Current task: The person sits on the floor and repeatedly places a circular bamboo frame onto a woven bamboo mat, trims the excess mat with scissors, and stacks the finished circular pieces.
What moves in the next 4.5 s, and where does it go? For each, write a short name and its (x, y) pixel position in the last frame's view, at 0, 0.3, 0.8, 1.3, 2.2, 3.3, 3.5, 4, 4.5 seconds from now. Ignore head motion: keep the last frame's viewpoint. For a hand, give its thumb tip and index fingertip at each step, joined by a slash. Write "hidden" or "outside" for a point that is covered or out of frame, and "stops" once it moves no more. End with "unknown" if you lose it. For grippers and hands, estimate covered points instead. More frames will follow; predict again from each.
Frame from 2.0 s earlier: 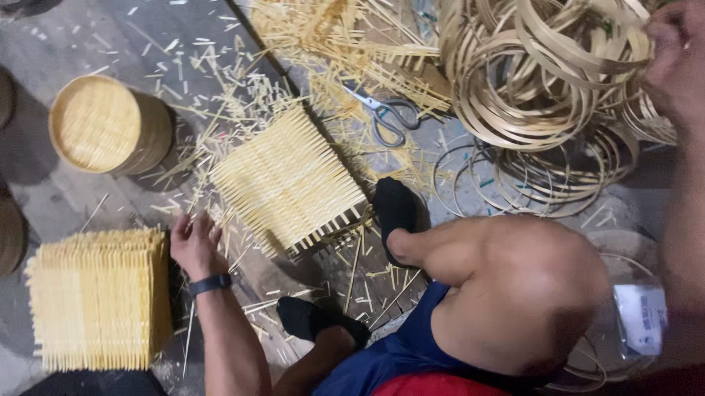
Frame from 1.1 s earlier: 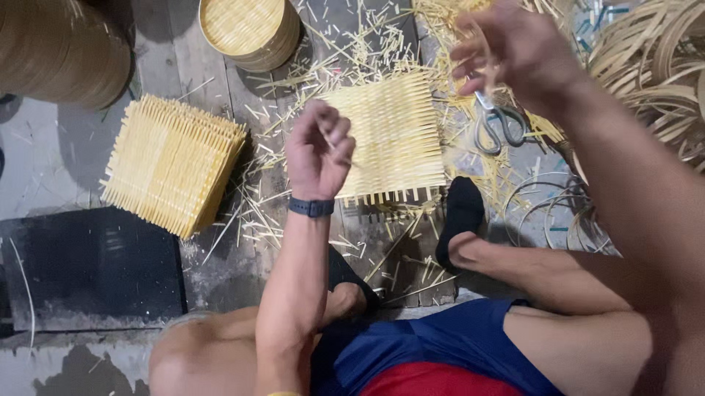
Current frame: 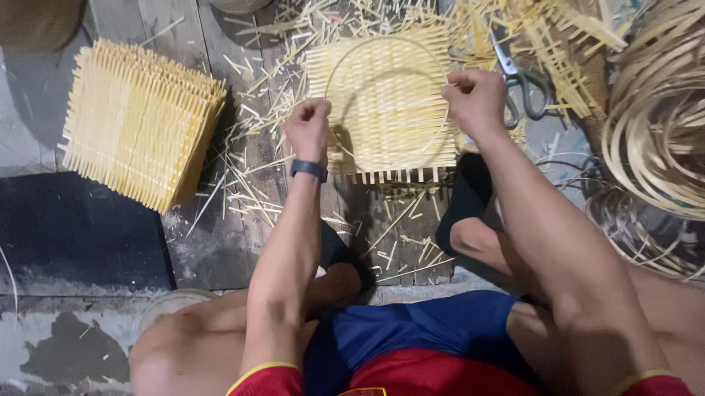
thin bamboo ring: (388, 101) (387, 105) (387, 111) (389, 118) (411, 114) (400, 131) (393, 134) (396, 126) (385, 119)
woven bamboo mat: (383, 105) (383, 105) (383, 105) (383, 105) (413, 108) (398, 131) (391, 136) (396, 126) (391, 112)
large metal scissors: (514, 77) (514, 77) (514, 77) (514, 77) (514, 77) (514, 77) (514, 77) (514, 77) (507, 90)
left hand: (326, 102)/(326, 98) (334, 116)/(326, 106) (336, 121)/(330, 113) (340, 130)/(333, 123) (384, 70)/(383, 66) (353, 101)/(338, 93) (344, 118)/(344, 127) (350, 114)/(353, 117) (372, 168)/(384, 145)
right hand: (445, 88)/(450, 78) (439, 97)/(443, 91) (438, 99)/(442, 94) (438, 104)/(444, 101) (374, 174)/(370, 131) (352, 96)/(367, 94) (348, 96)/(367, 93) (403, 41)/(415, 22) (505, 120)/(520, 106)

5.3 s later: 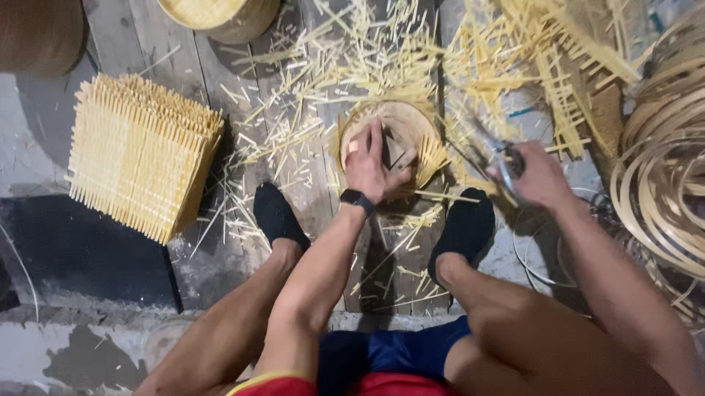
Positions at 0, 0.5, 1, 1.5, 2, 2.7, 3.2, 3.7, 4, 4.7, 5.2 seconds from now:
thin bamboo ring: (391, 148) (395, 152) (400, 158) (401, 156) (397, 160) (399, 165) (395, 163) (389, 159) (390, 156) (396, 165) (394, 164)
woven bamboo mat: (393, 148) (397, 154) (401, 160) (399, 156) (395, 159) (396, 163) (393, 161) (389, 157) (390, 156) hidden hidden
round wooden mold: (393, 145) (397, 150) (403, 156) (403, 155) (399, 160) (402, 164) (396, 164) (389, 159) (391, 157) (398, 165) (395, 164)
large metal scissors: (496, 154) (476, 140) (454, 125) (447, 120) (460, 129) (449, 128) (450, 131) (457, 133) (453, 130) (439, 127) (446, 128)
left hand: (407, 174)/(374, 117) (406, 179)/(390, 122) (398, 194)/(409, 134) (415, 189)/(389, 130) (388, 197)/(404, 137) (413, 186)/(373, 137) (391, 195)/(392, 137) (414, 184)/(359, 138) (397, 190)/(369, 135) (381, 204)/(398, 143) (407, 193)/(371, 134)
right hand: (491, 168)/(514, 153) (485, 156)/(502, 144) (474, 136)/(493, 119) (475, 139)/(486, 117) (480, 143)/(493, 129) (468, 140)/(481, 123) (472, 138)/(489, 133) (473, 146)/(496, 129) (475, 141)/(479, 140) (465, 145)/(473, 127) (471, 145)/(478, 128)

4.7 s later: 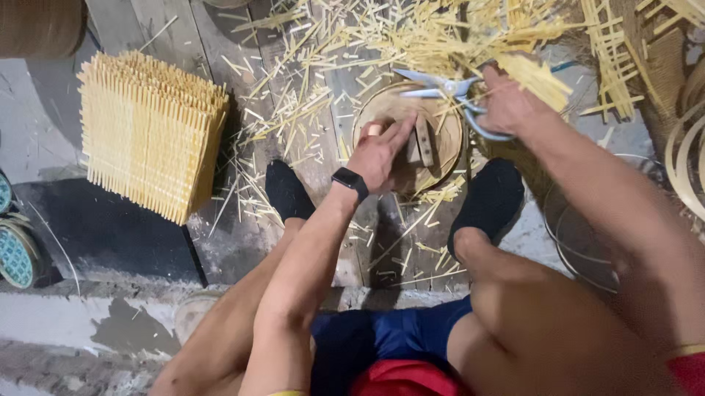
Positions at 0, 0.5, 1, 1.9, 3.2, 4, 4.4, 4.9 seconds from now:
thin bamboo ring: (409, 136) (406, 136) (412, 132) (416, 148) (414, 127) (428, 106) (427, 105) (388, 122)
woven bamboo mat: hidden hidden hidden hidden hidden (426, 106) (425, 105) (388, 122)
round wooden mold: (411, 136) (407, 136) (410, 133) (411, 153) (410, 128) (439, 119) (440, 120) (460, 124)
large metal scissors: (458, 91) (465, 92) (562, 67) stops
left hand: (393, 179)/(411, 113) (420, 167)/(380, 103) (424, 144)/(369, 120) (401, 99)/(393, 92) (389, 169)/(389, 167) (396, 117)/(397, 106) (396, 109)/(398, 102) (332, 109)/(335, 112)
right hand: (489, 110)/(499, 88) (496, 109)/(504, 89) (550, 86)/(619, 56) (458, 118)/(466, 120) (457, 159)/(462, 166) (423, 156)/(469, 107) (428, 153)/(469, 107) (467, 153)/(488, 99)

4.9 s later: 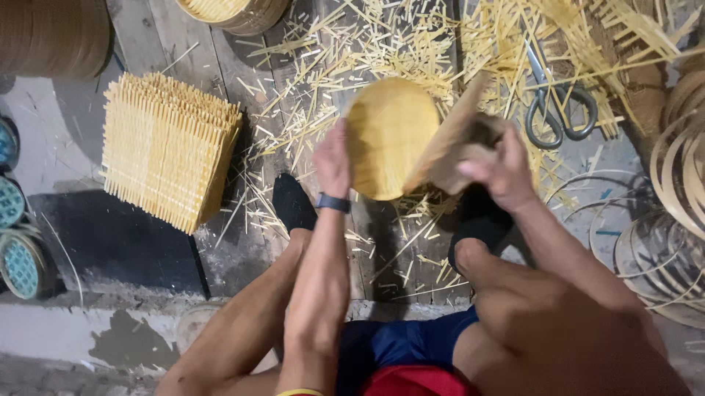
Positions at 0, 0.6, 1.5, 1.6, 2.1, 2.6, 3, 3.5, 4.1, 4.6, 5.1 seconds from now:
thin bamboo ring: (391, 139) (299, 130) (395, 139) (396, 139) (398, 138) (313, 30) outside outside outside stops
woven bamboo mat: (391, 139) (299, 130) (395, 139) (396, 139) (398, 138) (313, 30) outside outside outside stops
round wooden mold: (457, 141) (425, 133) (416, 134) (416, 134) (416, 134) (416, 134) (416, 134) (416, 134) (416, 134) (416, 134) hidden
woven bamboo mat: hidden hidden hidden hidden hidden hidden (153, 151) (153, 151) (153, 142) (140, 146) (416, 127)
left hand: (340, 125)/(342, 129) (250, 144)/(272, 132) (339, 151)/(348, 150) (342, 151)/(351, 148) (341, 150)/(319, 137) (319, 123)/(334, 92) (226, 7)/outside (233, 11)/outside (213, 166)/(189, 155) (115, 154)/(111, 146) (409, 201)/(431, 181)
right hand: (464, 164)/(482, 118) (490, 140)/(466, 137) (459, 142)/(460, 125) (459, 142)/(460, 123) (470, 142)/(472, 126) (476, 177)/(475, 169) (477, 181)/(474, 171) (476, 180)/(474, 171) (472, 178)/(470, 170) (478, 174)/(478, 169) (470, 130)/(472, 121)

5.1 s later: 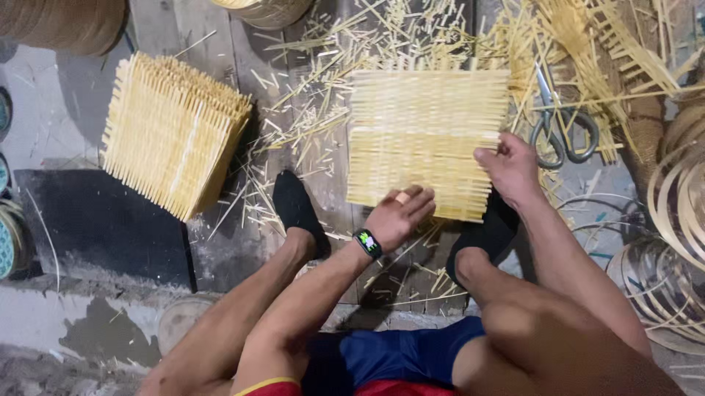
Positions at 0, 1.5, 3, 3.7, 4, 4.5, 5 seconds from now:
woven bamboo mat: (425, 143) (433, 139) (433, 139) (433, 139) (433, 139) (433, 139) (460, 147)
thin bamboo ring: hidden hidden (437, 140) (435, 144) (437, 146) (431, 148) (452, 154)
left hand: (410, 216)/(434, 198) (361, 120)/(347, 91) (377, 141)/(371, 132) (378, 143)/(373, 140) (381, 144)/(376, 140) (382, 132)/(377, 121) (433, 97)/(433, 96)
right hand: (476, 150)/(477, 142) outside (497, 138)/(501, 130) (493, 141)/(500, 133) (495, 142)/(501, 137) (487, 145)/(488, 130) (409, 212)/(410, 177)

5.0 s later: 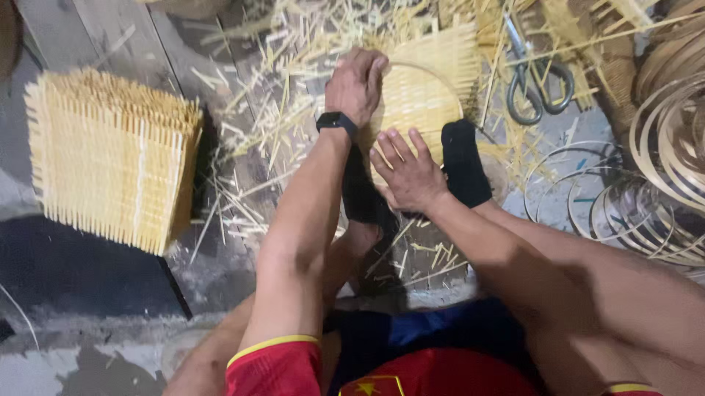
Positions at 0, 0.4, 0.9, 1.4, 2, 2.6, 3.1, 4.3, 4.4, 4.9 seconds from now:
round wooden mold: hidden hidden hidden hidden hidden (386, 125) (391, 133) (410, 138) stops
large metal scissors: (529, 68) (529, 68) (529, 68) (529, 68) (529, 68) (518, 63) (516, 123) (463, 105) (467, 105) (472, 103)
woven bamboo mat: (419, 110) (415, 114) (405, 135) (402, 132) (398, 115) (384, 119) (391, 126) (406, 137) stops
thin bamboo ring: (412, 119) (407, 123) (405, 135) (401, 129) (397, 114) (386, 126) (391, 133) (409, 138) stops
left hand: (381, 58)/(381, 58) (376, 62)/(376, 60) (378, 68)/(374, 80) (342, 108)/(328, 113) (344, 98)/(335, 91) (371, 187)/(378, 172) (388, 159)/(384, 97) (425, 158)/(385, 105) (422, 163)/(390, 105) (415, 168)/(405, 106)
right hand: (378, 189)/(373, 151) (381, 179)/(376, 151) (408, 63)/(421, 86) (347, 92)/(367, 84) (463, 11)/outside (521, 106)/(544, 80) (503, 152)/(512, 153) (481, 118)/(505, 104) (487, 120)/(507, 109) (493, 111)/(506, 100)

